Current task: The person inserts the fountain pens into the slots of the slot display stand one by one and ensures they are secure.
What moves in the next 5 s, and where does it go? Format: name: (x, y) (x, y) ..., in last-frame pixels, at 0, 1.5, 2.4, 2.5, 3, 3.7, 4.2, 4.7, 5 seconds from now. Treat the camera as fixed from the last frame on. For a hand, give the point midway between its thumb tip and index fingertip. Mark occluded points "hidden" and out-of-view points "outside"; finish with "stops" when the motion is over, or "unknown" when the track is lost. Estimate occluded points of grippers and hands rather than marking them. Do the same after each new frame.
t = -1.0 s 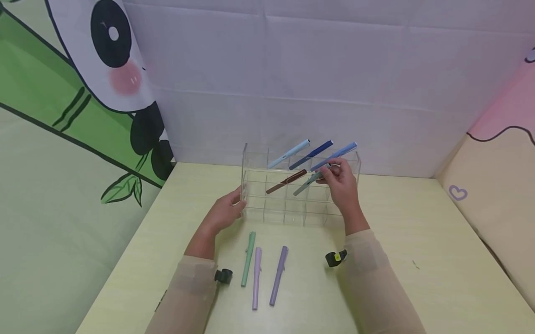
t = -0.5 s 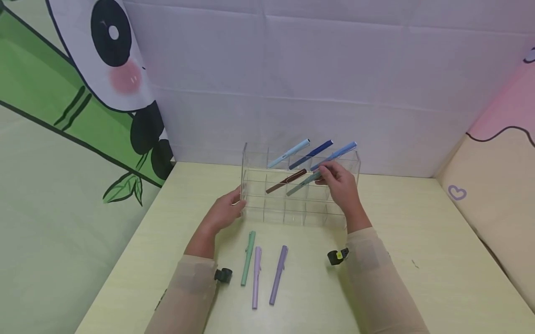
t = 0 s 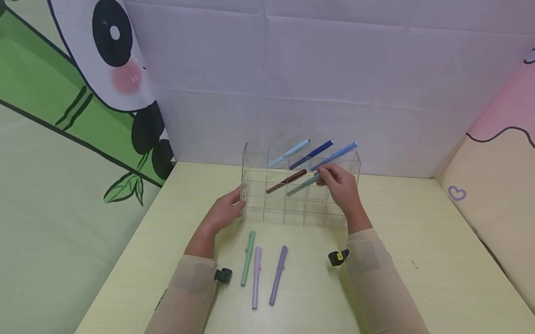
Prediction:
purple fountain pen: (278, 275) (278, 275) (275, 271) (276, 270) (279, 253) (332, 190) (349, 161) (336, 172) (332, 177)
right hand: (311, 170) (276, 245) (280, 251) (280, 249) (276, 229) (336, 169) (358, 146) (342, 158) (337, 163)

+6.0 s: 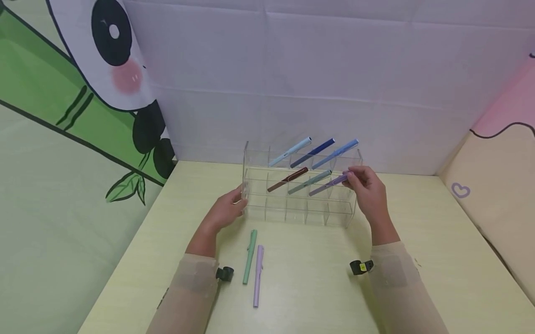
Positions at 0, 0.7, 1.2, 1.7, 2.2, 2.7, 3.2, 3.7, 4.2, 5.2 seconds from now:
light lilac fountain pen: (258, 276) (258, 276) (258, 276) (258, 275) (260, 269) (277, 240) (298, 194) (300, 196) (287, 205) (285, 208)
right hand: (340, 172) (353, 165) (266, 222) (256, 249) (265, 248) (273, 220) (304, 181) (304, 184) (292, 195) (293, 191)

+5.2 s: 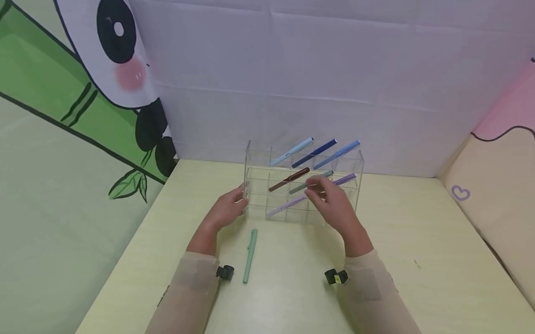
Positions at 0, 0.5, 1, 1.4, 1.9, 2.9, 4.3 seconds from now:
mint green fountain pen: (250, 256) (250, 256) (246, 262) (251, 261) (277, 225) (328, 184) (310, 201)
right hand: (296, 188) (251, 229) (247, 244) (256, 245) (274, 211) (330, 171) (311, 190)

